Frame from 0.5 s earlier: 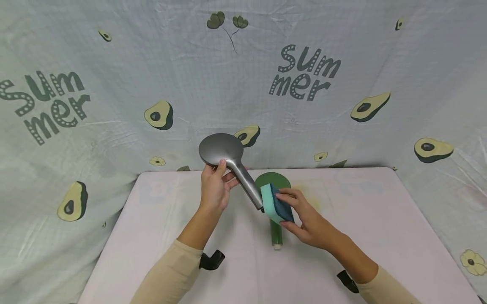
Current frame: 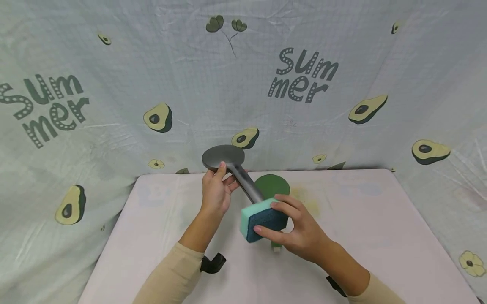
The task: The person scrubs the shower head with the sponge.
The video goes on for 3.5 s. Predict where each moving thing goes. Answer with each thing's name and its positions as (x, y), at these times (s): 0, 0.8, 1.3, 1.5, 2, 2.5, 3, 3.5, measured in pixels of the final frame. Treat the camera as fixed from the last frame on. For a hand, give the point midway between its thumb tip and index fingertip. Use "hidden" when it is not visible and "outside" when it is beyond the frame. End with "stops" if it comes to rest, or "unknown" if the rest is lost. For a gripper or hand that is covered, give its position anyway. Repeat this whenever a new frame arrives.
gray metallic shower head: (234, 168) (227, 176) (219, 196) (216, 202) (213, 210) stops
blue and mint sponge: (263, 220) (296, 198) (323, 185) (331, 185) (341, 185) (348, 185) (346, 186) (345, 188)
left hand: (222, 159) (217, 168) (211, 188) (209, 195) (208, 204) (203, 203) (195, 198) (193, 191)
right hand: (262, 228) (291, 208) (317, 193) (326, 190) (337, 188) (344, 188) (344, 185) (341, 189)

